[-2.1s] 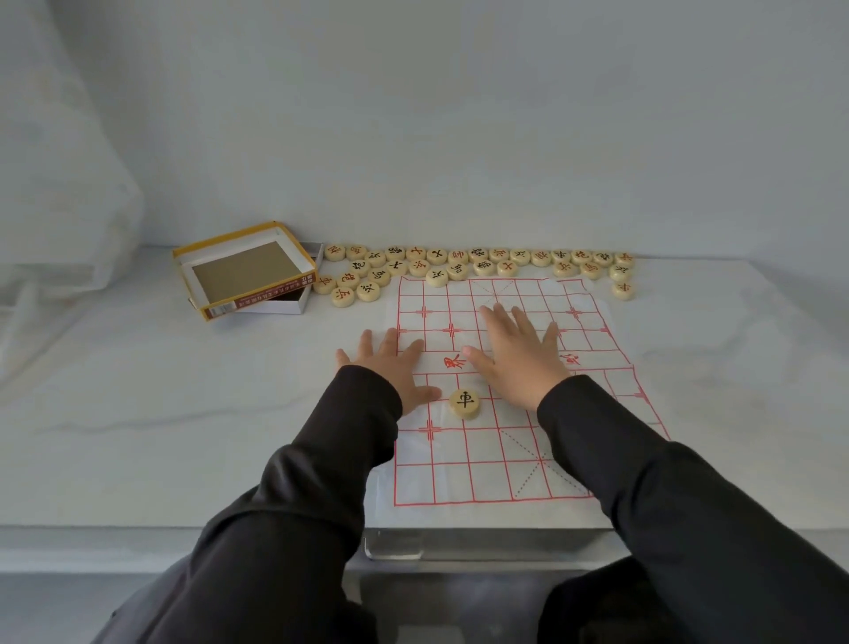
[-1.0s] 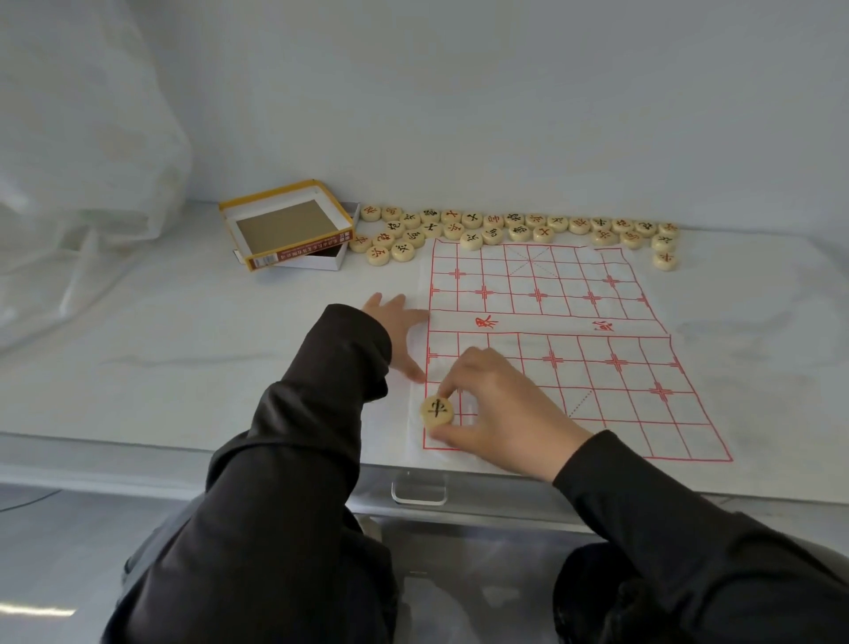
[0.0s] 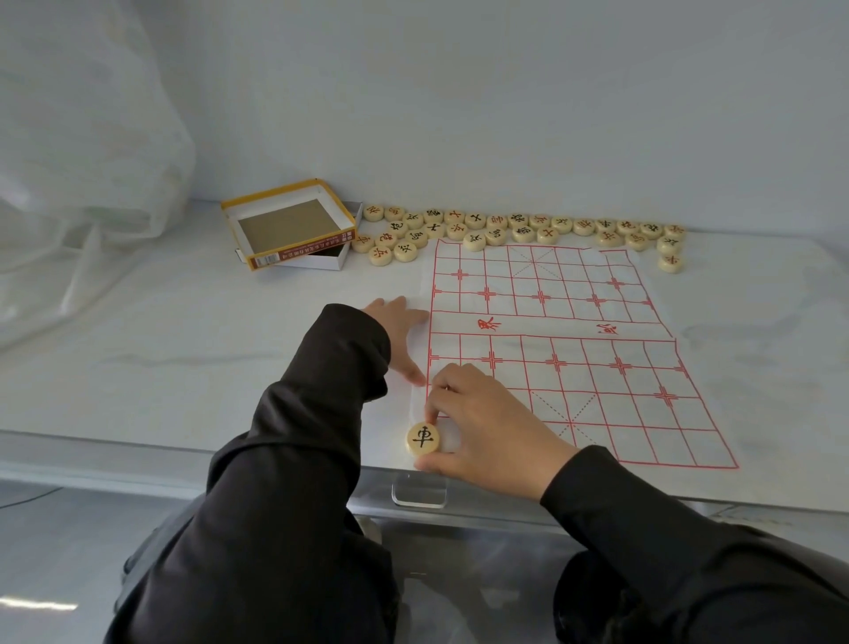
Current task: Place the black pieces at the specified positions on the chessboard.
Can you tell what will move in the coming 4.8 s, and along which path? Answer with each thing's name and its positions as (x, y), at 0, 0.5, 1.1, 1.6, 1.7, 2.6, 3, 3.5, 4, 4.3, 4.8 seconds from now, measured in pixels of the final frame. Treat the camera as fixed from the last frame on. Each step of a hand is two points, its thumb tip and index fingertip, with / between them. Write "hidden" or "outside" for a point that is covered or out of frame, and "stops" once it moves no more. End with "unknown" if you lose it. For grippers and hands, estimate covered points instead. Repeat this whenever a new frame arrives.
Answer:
left hand: (425, 379)/(429, 310) (430, 364)/(425, 292) (508, 332)/(506, 278) (522, 331)/(512, 275) (525, 328)/(517, 263) (435, 309)/(423, 250) (501, 311)/(496, 254) (524, 314)/(520, 256) (514, 299)/(500, 246) (492, 286)/(476, 235) (468, 290)/(448, 252)
right hand: (405, 458)/(421, 420) (422, 423)/(438, 389) (560, 313)/(565, 305) (562, 321)/(590, 287) (560, 315)/(588, 283) (513, 322)/(523, 285) (540, 321)/(552, 283) (555, 310)/(570, 270) (545, 300)/(560, 261) (543, 273)/(557, 233) (504, 239)/(490, 209)

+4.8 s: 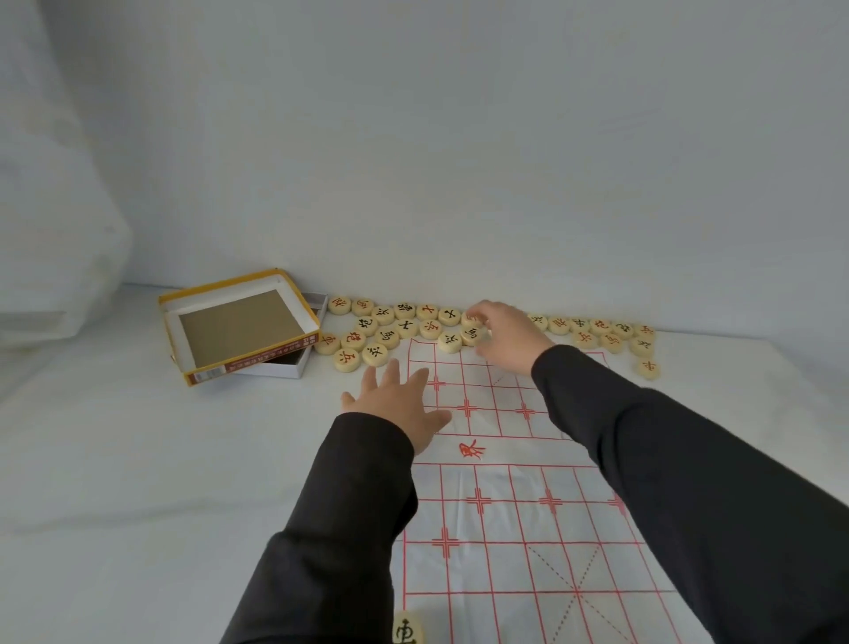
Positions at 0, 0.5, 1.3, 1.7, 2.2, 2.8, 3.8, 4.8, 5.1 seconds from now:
black horse (馬) piece: (472, 335) (469, 337) (483, 597) (455, 639) (452, 637) (455, 629) stops
left hand: (448, 410)/(424, 361) (468, 427)/(446, 375) (430, 541)/(425, 471) (433, 539)/(433, 471) (437, 540)/(431, 471) (430, 492)/(422, 425) (383, 396)/(368, 354) (391, 394)/(375, 354) (383, 393)/(365, 356)
right hand: (483, 344)/(466, 309) (471, 335)/(465, 332) (476, 618)/(467, 592) outside/(440, 636) outside/(439, 635) (457, 571)/(455, 536) (447, 368)/(442, 335) (457, 330)/(462, 317) (443, 320)/(431, 324)

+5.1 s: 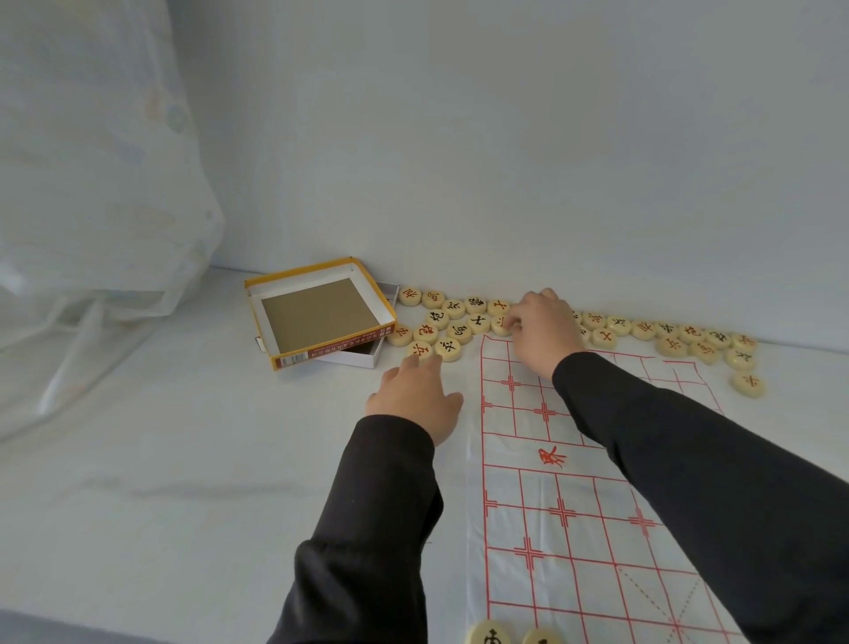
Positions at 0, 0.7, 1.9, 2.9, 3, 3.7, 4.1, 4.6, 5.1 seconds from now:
black horse (馬) piece: (459, 332) (459, 332) hidden (499, 354) (537, 380) (637, 483) (624, 494) (569, 524) (585, 499)
black advisor (士) piece: (479, 321) (479, 321) (462, 320) (514, 348) (557, 377) (672, 489) (662, 498) (667, 610) outside
left hand: (459, 391)/(439, 350) (462, 408)/(440, 371) (472, 408)/(448, 367) (461, 359)/(470, 356) (495, 375)/(503, 380) (646, 470)/(635, 483) (638, 476)/(625, 489) (584, 512)/(573, 513) (602, 500)/(592, 487)
right hand: (518, 318)/(504, 320) (501, 345)/(486, 334) (455, 322)/(450, 304) (493, 359)/(495, 329) (531, 389)/(538, 353) (643, 508)/(650, 458) (632, 515)/(641, 469) (645, 627)/(632, 570) outside/(605, 603)

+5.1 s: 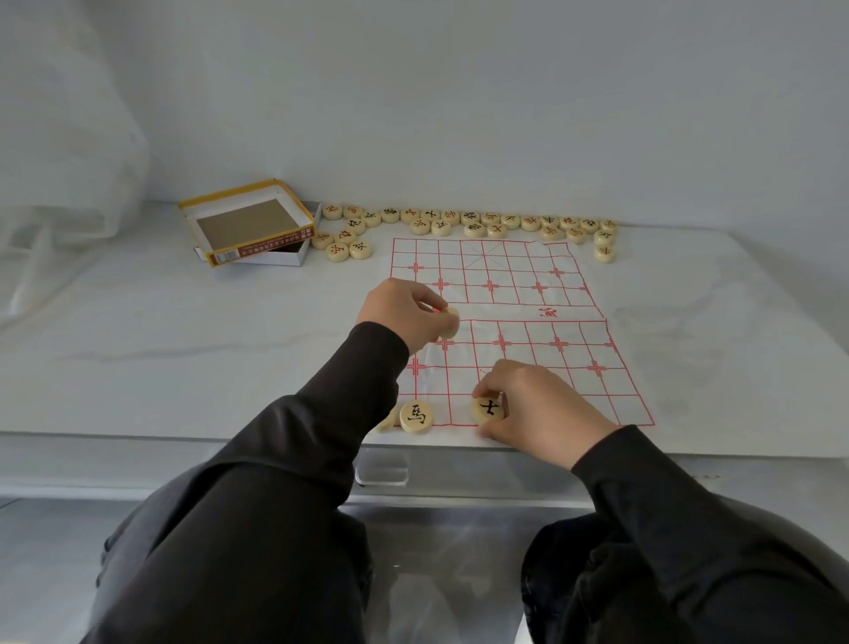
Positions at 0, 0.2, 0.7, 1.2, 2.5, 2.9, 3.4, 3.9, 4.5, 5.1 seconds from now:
black horse (馬) piece: (450, 321) (451, 323) (464, 316) (489, 331) (627, 412) (621, 416) stops
left hand: (456, 314)/(450, 308) (458, 317)/(451, 310) (465, 310)/(466, 299) (482, 328)/(486, 302) (527, 357)/(534, 348) (526, 355)/(533, 346) (526, 330)/(533, 319) (452, 281)/(455, 266) (431, 283)/(421, 244) (449, 288)/(437, 247)
right hand: (470, 420)/(464, 386) (468, 421)/(459, 385) (489, 365)/(491, 327) (484, 340)/(487, 300) (616, 417)/(610, 392) (616, 424)/(600, 394) (590, 369)/(582, 345) (523, 302)/(510, 278) (481, 252)/(474, 233) (468, 224)/(475, 213)

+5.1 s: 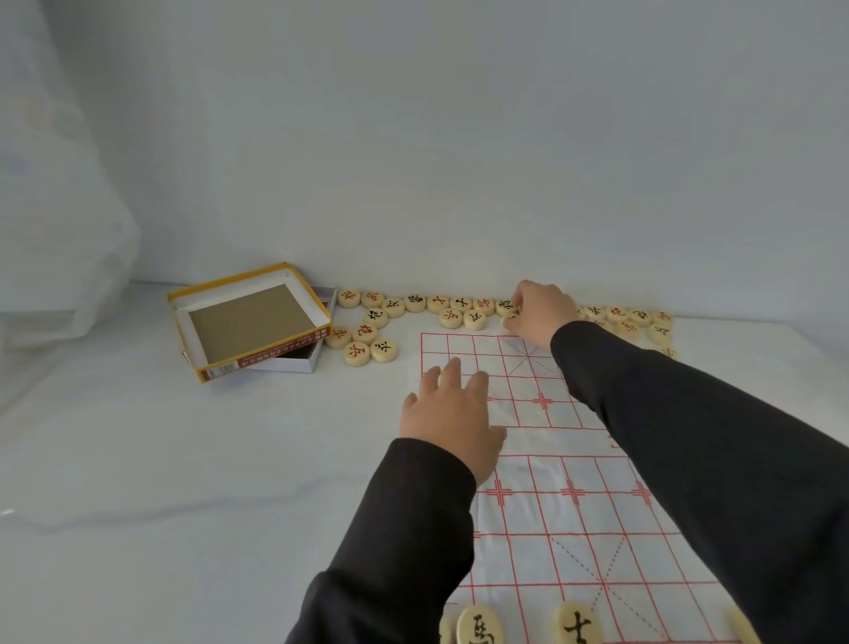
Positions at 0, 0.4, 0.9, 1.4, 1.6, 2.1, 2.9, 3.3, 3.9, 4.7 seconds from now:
black elephant (象) piece: (511, 320) (511, 298) (564, 415) (594, 493) (593, 488) (552, 533) (528, 632) stops
left hand: (504, 419)/(483, 360) (500, 422)/(482, 364) (505, 437)/(487, 386) (523, 474)/(511, 419) (514, 474)/(503, 417) (491, 498)/(481, 416) (484, 501)/(476, 420) (492, 498)/(479, 421) (495, 479)/(477, 416) (467, 377)/(446, 318)
right hand: (507, 318)/(514, 304) (499, 299)/(508, 283) (569, 416)/(556, 404) (618, 483)/(595, 449) (591, 509)/(577, 451) (546, 562)/(524, 502) outside/(522, 629) outside/(519, 638) (515, 613)/(527, 589) (521, 366)/(509, 359)

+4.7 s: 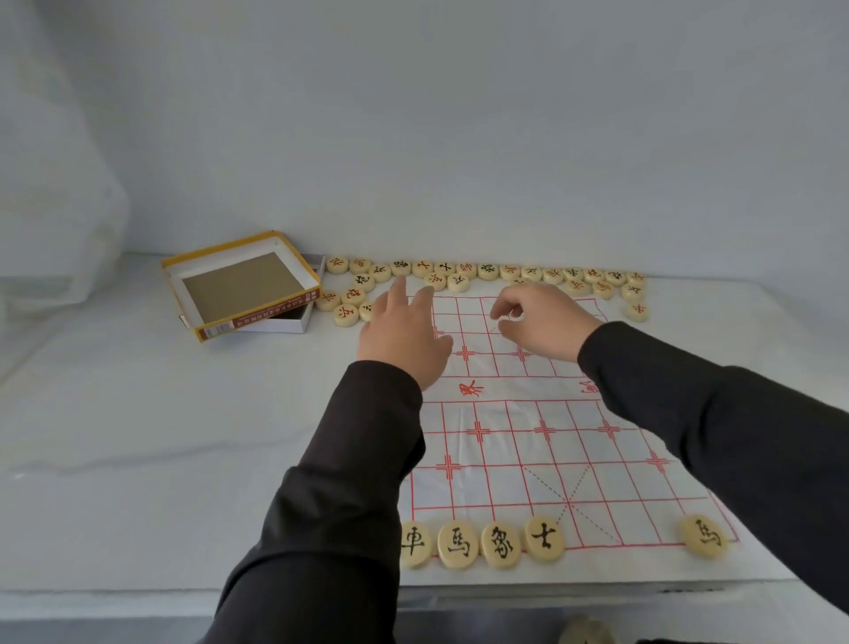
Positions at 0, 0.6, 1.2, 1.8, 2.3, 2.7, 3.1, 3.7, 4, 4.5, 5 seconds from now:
black general (將) piece: (488, 271) (486, 269) (481, 287) (475, 309) (475, 309) (475, 309) (475, 309) (475, 309) (475, 309) (490, 304) (546, 381)
black advisor (士) piece: (444, 268) (444, 268) (444, 268) hidden hidden hidden (448, 322) (459, 341) (459, 341) (459, 341) (458, 365)
black soldier (卒) piece: (458, 281) (458, 281) (458, 281) (458, 281) (458, 281) (452, 285) (446, 288) (436, 294) (436, 340) hidden hidden
left hand: (447, 329)/(428, 275) (453, 337)/(428, 287) (457, 343)/(431, 294) (456, 346)/(431, 299) (457, 346)/(433, 299) (458, 348)/(434, 299) (442, 356)/(417, 318) (446, 355)/(421, 320) (446, 358)/(424, 324) (470, 351)/(447, 314) (453, 369)/(442, 349)
right hand: (498, 318)/(488, 313) (492, 270)/(485, 260) (476, 280)/(485, 275) (448, 262)/(447, 259) (453, 258)/(459, 254) (454, 281)/(459, 277) (435, 338)/(440, 326) (430, 300)/(431, 289) (459, 289)/(468, 289) (474, 308)/(478, 290) (529, 387)/(515, 358)

